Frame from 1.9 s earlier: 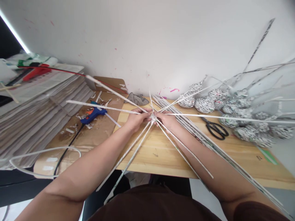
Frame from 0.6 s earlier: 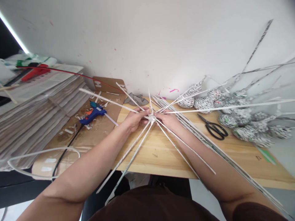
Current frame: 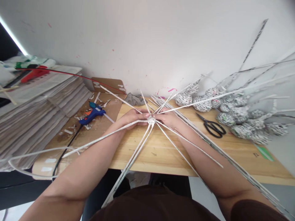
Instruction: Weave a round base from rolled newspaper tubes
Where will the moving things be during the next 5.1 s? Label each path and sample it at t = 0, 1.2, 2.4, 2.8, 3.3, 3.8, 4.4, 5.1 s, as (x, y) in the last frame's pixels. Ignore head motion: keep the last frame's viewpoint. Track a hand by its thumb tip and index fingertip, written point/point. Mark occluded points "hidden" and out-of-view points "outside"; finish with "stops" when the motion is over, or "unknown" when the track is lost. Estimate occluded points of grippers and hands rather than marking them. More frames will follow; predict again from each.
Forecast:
woven newspaper tube base with radiating spokes: (152, 120) (149, 119) (147, 117) (136, 104) (147, 109) (152, 117) stops
left hand: (151, 116)/(152, 113) (151, 117)/(149, 116) (149, 115)/(147, 114) (137, 99)/(134, 100) (147, 105)/(145, 105) (153, 113)/(150, 112) (152, 111)/(148, 110) (151, 113)/(147, 112)
right hand: (151, 116)/(153, 117) (149, 113)/(152, 114) (151, 115)/(150, 113) (145, 120)/(146, 111) (147, 117)/(146, 111) (150, 111)/(149, 100) (152, 107)/(154, 103) (150, 110)/(153, 114)

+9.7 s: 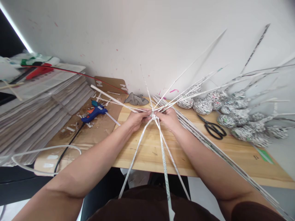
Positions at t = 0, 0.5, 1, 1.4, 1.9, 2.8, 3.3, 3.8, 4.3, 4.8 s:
woven newspaper tube base with radiating spokes: (154, 116) (154, 117) (154, 117) (153, 118) (154, 115) (159, 111) (154, 119) (153, 118) stops

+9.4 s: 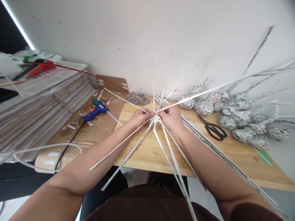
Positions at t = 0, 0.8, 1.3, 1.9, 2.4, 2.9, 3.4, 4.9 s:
woven newspaper tube base with radiating spokes: (156, 117) (154, 115) (152, 111) (148, 109) (151, 112) (153, 113) stops
left hand: (157, 114)/(152, 115) (155, 111)/(152, 112) (152, 108)/(151, 110) (149, 107)/(148, 108) (152, 108)/(150, 110) (153, 109)/(149, 110) (155, 110)/(151, 110) (155, 108)/(150, 111)

